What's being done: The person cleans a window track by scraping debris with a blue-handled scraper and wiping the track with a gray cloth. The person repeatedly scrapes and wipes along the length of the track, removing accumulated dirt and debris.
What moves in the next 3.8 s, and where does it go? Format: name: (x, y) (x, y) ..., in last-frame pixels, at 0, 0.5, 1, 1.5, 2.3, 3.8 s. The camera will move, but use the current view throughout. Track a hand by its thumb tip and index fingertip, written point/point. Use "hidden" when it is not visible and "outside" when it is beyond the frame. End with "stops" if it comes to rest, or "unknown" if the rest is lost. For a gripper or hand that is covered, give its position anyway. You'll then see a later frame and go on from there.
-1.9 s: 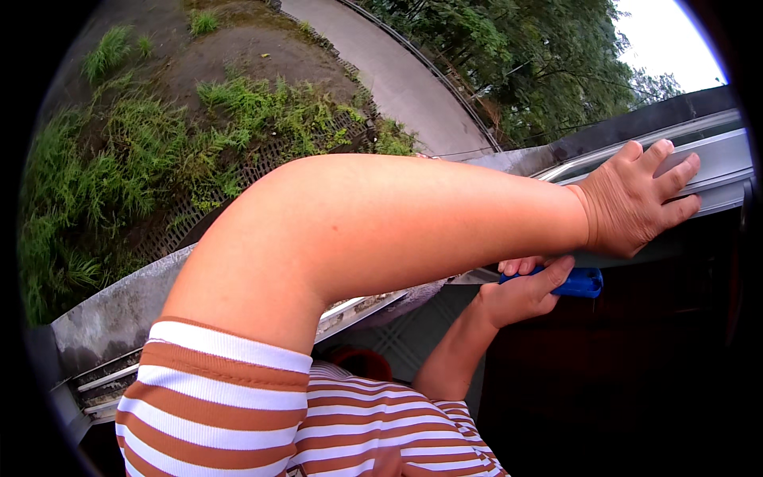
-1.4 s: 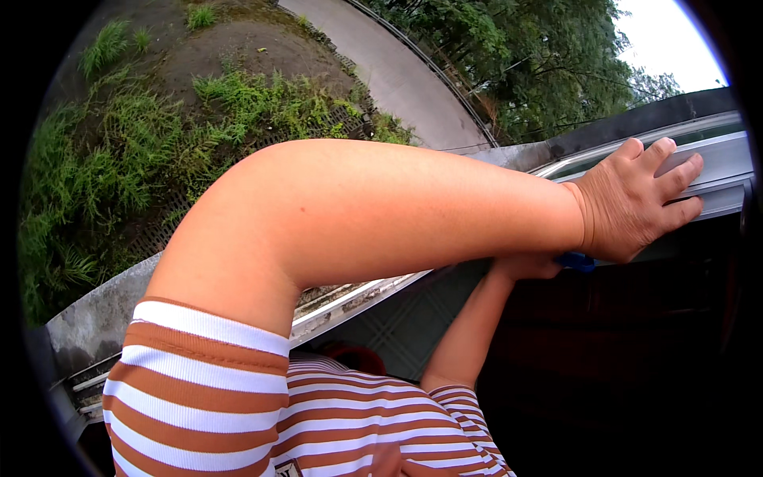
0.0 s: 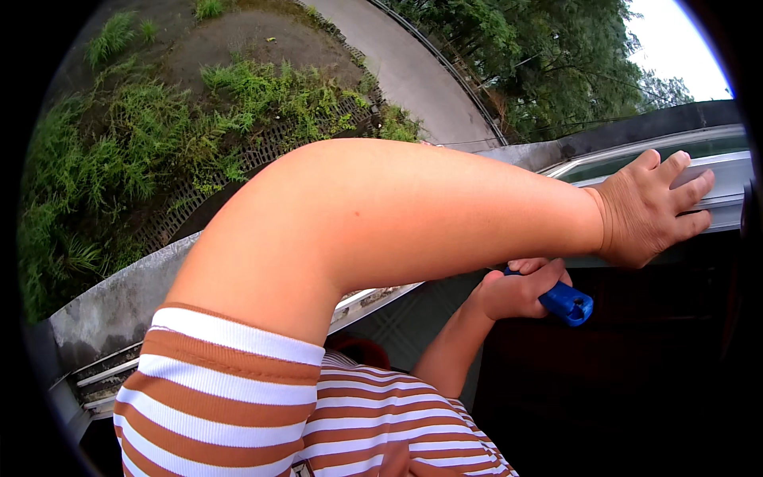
blue-handled scraper: (558, 298) (535, 329) (512, 278) (489, 278) (105, 378) (480, 202)
gray cloth: hidden (397, 303) (382, 320) (363, 339) (162, 441) (398, 315)
left hand: (669, 236)/(702, 222) (672, 228)/(703, 221) (597, 216)/(614, 191) (146, 338)/(151, 313) (98, 397)/(94, 379) (258, 347)/(277, 330)
right hand: (561, 261)/(553, 259) (538, 288)/(519, 293) (475, 263)/(476, 261) (440, 267)/(449, 274) (111, 396)/(106, 381) (430, 207)/(445, 211)

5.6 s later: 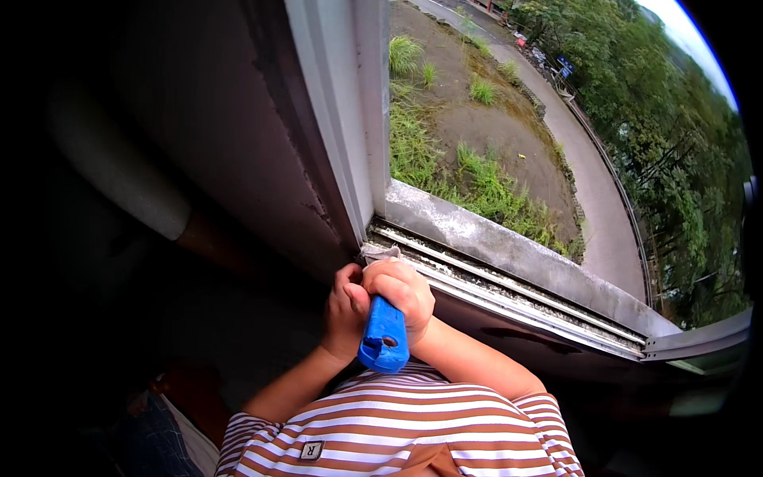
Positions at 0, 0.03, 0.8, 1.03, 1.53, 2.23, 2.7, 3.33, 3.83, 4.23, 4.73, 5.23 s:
blue-handled scraper: (384, 324) (381, 325) (586, 247) (619, 273) (677, 360) (662, 427) (662, 411) (659, 424) (655, 418) (665, 410) (649, 424) (647, 414)
gray cloth: (379, 253) (379, 252) (400, 275) (395, 277) (424, 264) (481, 294) (477, 289) (494, 293) (501, 295) (503, 295) (472, 267) (591, 334)
left hand: (364, 287)/(358, 269) (362, 287)/(358, 268) (347, 251)/(338, 239) (345, 254)/(329, 249) (361, 203)/(336, 175) (469, 285)/(470, 268) (467, 273)/(469, 255) (497, 272)/(496, 265) (503, 275)/(502, 269) (504, 278)/(505, 270) (472, 215)/(473, 198) (639, 304)/(645, 302)
right hand: (345, 288)/(368, 283) (345, 289)/(367, 283) (560, 223)/(568, 229) (605, 249)/(608, 254) (674, 332)/(671, 338) (674, 419)/(674, 421) (669, 395)/(671, 401) (667, 407)/(666, 413) (668, 412)/(671, 415) (682, 403)/(674, 410) (664, 421)/(661, 421) (660, 408)/(661, 407)

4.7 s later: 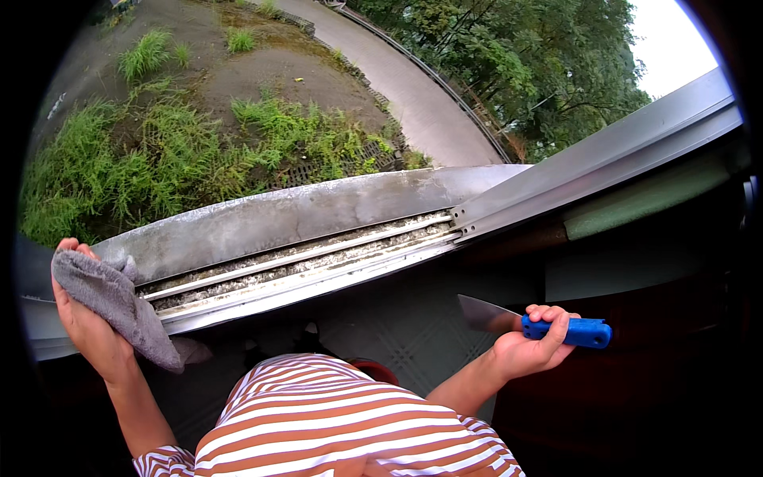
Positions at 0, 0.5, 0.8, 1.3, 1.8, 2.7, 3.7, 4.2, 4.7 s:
blue-handled scraper: (542, 328) (533, 304) (531, 313) (535, 320) (538, 306) (531, 324) (534, 253) (505, 236) (535, 248)
gray cloth: (117, 304) (289, 294) (302, 301) (312, 293) (308, 310) (313, 290) (331, 268) (315, 282) (317, 282)
left hand: (72, 264)/(72, 241) (388, 184)/(396, 175) (433, 232)/(437, 227) (440, 250)/(436, 246) (410, 261)/(410, 253) (441, 256)/(450, 247) (420, 232)/(430, 221) (412, 245)/(425, 246) (415, 246)/(422, 245)
right hand: (568, 316)/(563, 314) (550, 289)/(552, 284) (548, 297)/(547, 298) (549, 305)/(557, 299) (556, 289)/(557, 292) (549, 309)/(550, 311) (568, 247)/(550, 239) (482, 212)/(490, 220) (558, 222)/(553, 228)

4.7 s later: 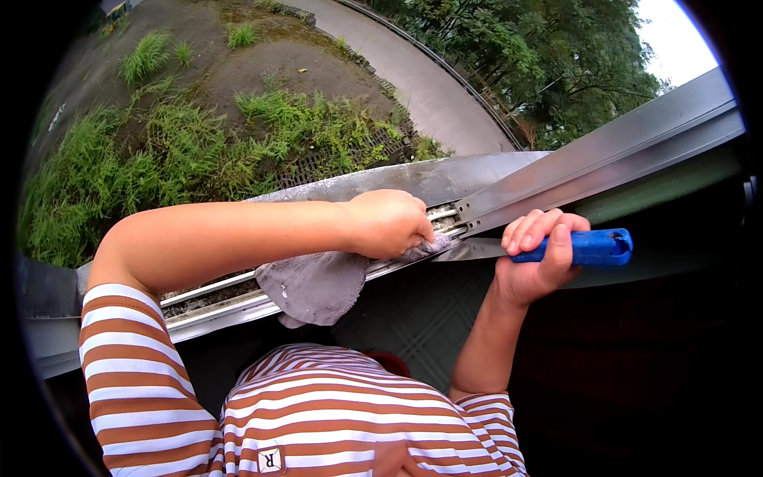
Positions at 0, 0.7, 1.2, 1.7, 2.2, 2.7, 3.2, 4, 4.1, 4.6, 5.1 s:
blue-handled scraper: (539, 250) (518, 238) (521, 192) (515, 205) (537, 204) (492, 253) (360, 259) (217, 311) (194, 316) (137, 375) (236, 286)
gray cloth: (320, 281) (320, 300) (316, 289) (314, 290) (317, 285) (318, 285) (333, 297) (365, 236) (351, 237) (277, 255) (227, 318)
left hand: (418, 244)/(426, 242) (408, 277)/(418, 268) (448, 242)/(442, 234) (438, 251)/(430, 249) (476, 242)/(473, 233) (482, 262)/(485, 242) (438, 262)/(440, 262) (342, 279)/(334, 290) (322, 287)/(315, 298) (250, 326)/(246, 324) (248, 319)/(236, 268)
right hand: (564, 224)/(558, 230) (538, 210)/(534, 218) (503, 173)/(507, 181) (490, 182)/(494, 201) (515, 174)/(541, 176) (455, 212)/(494, 220) (364, 245)/(388, 243) (239, 281)/(256, 287) (214, 290)/(230, 293) (147, 343)/(153, 340) (237, 364)/(236, 327)

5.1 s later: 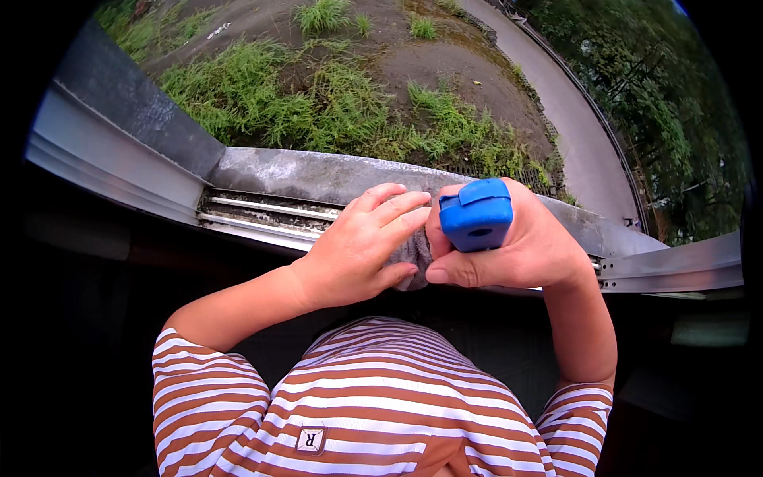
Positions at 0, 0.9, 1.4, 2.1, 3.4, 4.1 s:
blue-handled scraper: (475, 224) (282, 183) (171, 180) (329, 243) (604, 365) (618, 373)
gray cloth: (412, 253) (248, 241) (164, 237) (256, 198) (184, 122) (201, 200)
left hand: (409, 268)/(431, 219) (245, 226)/(227, 209) (216, 250)/(199, 239) (258, 217)/(232, 174) (146, 133)/(139, 110) (184, 214)/(147, 204)
right hand: (432, 289)/(446, 259) (259, 215)/(276, 215) (165, 207)/(177, 203) (266, 234)/(291, 241) (624, 367)/(609, 362) (632, 391)/(621, 373)

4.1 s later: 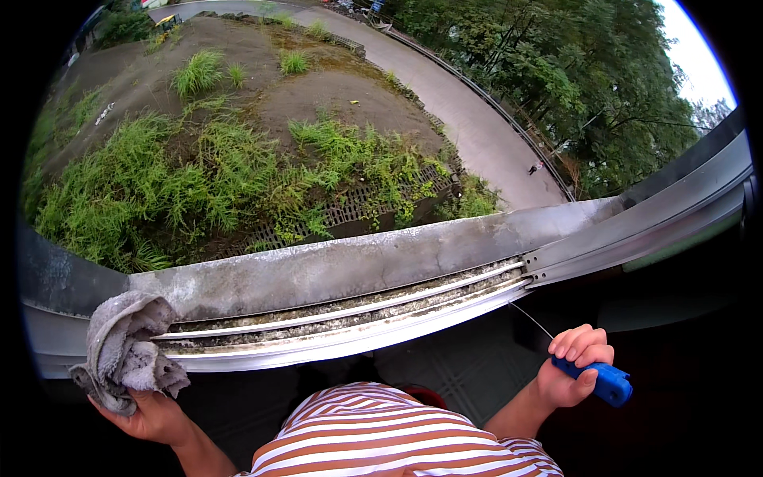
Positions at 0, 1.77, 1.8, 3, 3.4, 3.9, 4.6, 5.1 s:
blue-handled scraper: (575, 366) outside outside outside outside (552, 421) (586, 347) (589, 350)
gray cloth: (129, 348) (371, 412) (389, 420) (417, 472) hidden hidden hidden hidden
left hand: (122, 373)/(90, 372) (326, 421)/(316, 383) (357, 422)/(364, 402) (208, 380)/(210, 374) (207, 336)/(205, 328) (215, 330)/(209, 319) (193, 317)/(192, 312) (473, 280)/(497, 273)
right hand: (594, 379)/(579, 361) outside outside outside outside (589, 458)/(606, 429) (621, 371)/(631, 348) (625, 362)/(629, 346)

